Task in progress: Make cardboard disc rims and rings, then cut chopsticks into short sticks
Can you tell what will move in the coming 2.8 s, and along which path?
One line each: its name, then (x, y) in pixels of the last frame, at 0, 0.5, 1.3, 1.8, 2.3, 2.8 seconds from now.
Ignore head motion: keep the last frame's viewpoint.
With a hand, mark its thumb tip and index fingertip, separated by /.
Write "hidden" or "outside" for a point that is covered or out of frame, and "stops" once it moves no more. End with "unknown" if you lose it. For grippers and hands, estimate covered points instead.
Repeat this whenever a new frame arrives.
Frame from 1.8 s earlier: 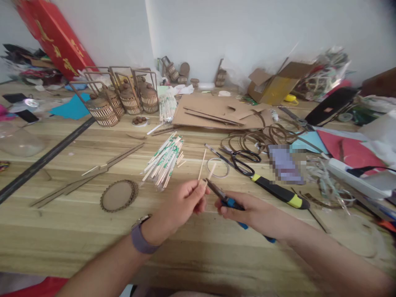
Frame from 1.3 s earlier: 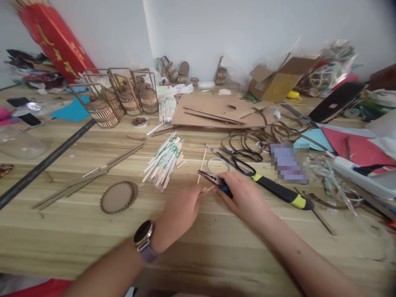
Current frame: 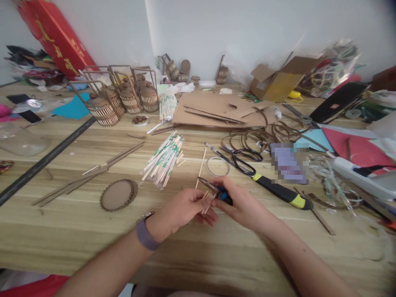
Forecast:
blue-handled pliers: (221, 194) (217, 191) (237, 199) (228, 212) stops
bunch of short wooden sticks: (207, 201) (200, 191) (206, 197) (209, 206) stops
left hand: (219, 196)/(213, 210) (212, 184)/(210, 194) (217, 190)/(214, 204) (222, 203)/(216, 218) (224, 202)/(212, 217) (224, 200)/(212, 217)
right hand: (212, 199)/(208, 188) (200, 205)/(205, 179) (228, 204)/(227, 206) (224, 226)/(218, 224) (220, 229)/(219, 229) (211, 219)/(216, 224)

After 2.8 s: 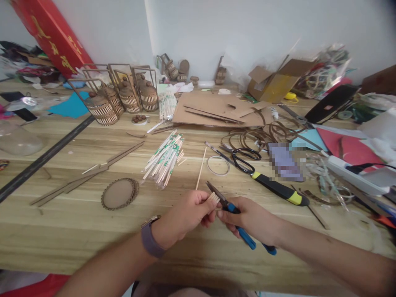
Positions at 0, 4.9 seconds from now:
blue-handled pliers: (230, 209) (266, 183)
bunch of short wooden sticks: (212, 201) (183, 170)
left hand: (226, 196)/(214, 214) (186, 175)/(184, 180)
right hand: (213, 216)/(217, 221) (211, 185)/(209, 178)

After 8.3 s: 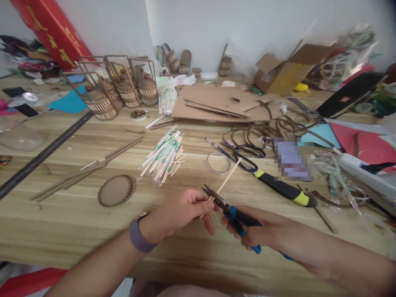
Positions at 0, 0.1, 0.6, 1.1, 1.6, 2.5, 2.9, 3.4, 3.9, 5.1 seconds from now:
blue-handled pliers: (230, 212) (230, 212) (227, 211) (225, 211) (226, 211) (227, 210) (225, 207) (224, 208) (225, 207) (214, 179)
long wooden chopstick: (222, 186) (222, 186) (224, 187) (223, 187) (224, 187) (226, 184) (223, 180) (223, 182) (225, 182) (222, 170)
left hand: (221, 203)/(220, 216) (222, 204)/(221, 216) (225, 205)/(225, 220) (225, 205)/(227, 222) (225, 204)/(225, 221) (226, 203)/(224, 220) (223, 199)/(223, 217) (221, 198)/(218, 219) (220, 199)/(218, 215) (199, 187)/(200, 197)
right hand: (245, 243)/(230, 232) (244, 242)/(229, 231) (241, 240)/(226, 230) (240, 240)/(223, 226) (239, 239)/(224, 231) (236, 235)/(227, 224) (233, 232)/(223, 222) (234, 233)/(221, 222) (236, 230)/(225, 221) (213, 182)/(209, 176)

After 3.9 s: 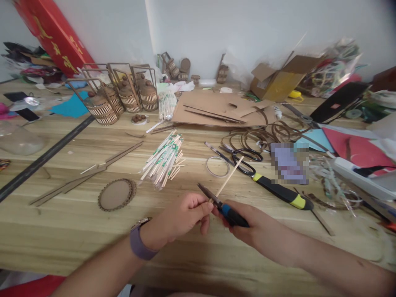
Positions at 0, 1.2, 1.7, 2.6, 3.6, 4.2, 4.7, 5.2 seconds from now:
blue-handled pliers: (225, 210) (214, 182) (208, 188) (206, 187) (231, 187) (224, 200) (216, 198) (211, 195)
long wooden chopstick: (224, 185) (221, 173) (219, 181) (219, 181) (215, 170) (206, 163) (209, 169) (211, 174)
left hand: (220, 201)/(217, 218) (199, 190)/(200, 200) (190, 196)/(193, 202) (188, 195)/(192, 203) (194, 181)/(191, 195) (196, 179)/(192, 192) (199, 185)/(197, 196) (200, 188)/(199, 200)
right hand: (236, 232)/(225, 224) (213, 185)/(208, 180) (211, 192)/(208, 189) (211, 192)/(206, 188) (221, 185)/(216, 177) (215, 208)/(213, 210) (209, 208)/(212, 212) (204, 204)/(206, 208)

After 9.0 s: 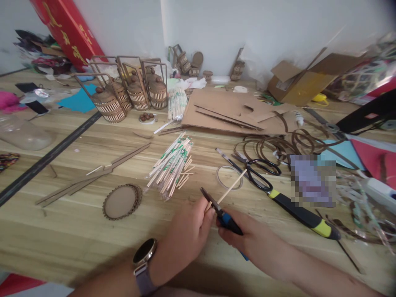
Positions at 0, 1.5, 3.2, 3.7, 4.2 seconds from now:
blue-handled pliers: (225, 219) (228, 203) (238, 206) (241, 206) (243, 209)
long wooden chopstick: (225, 194) (241, 194) (229, 201) (233, 201) (236, 201)
left hand: (210, 209)/(210, 218) (205, 207)/(204, 217) (203, 202)/(200, 194) unknown
right hand: (220, 228)/(217, 229) (222, 201)/(224, 206) (224, 206)/(224, 206) (228, 207)/(228, 205) (229, 210)/(227, 209)

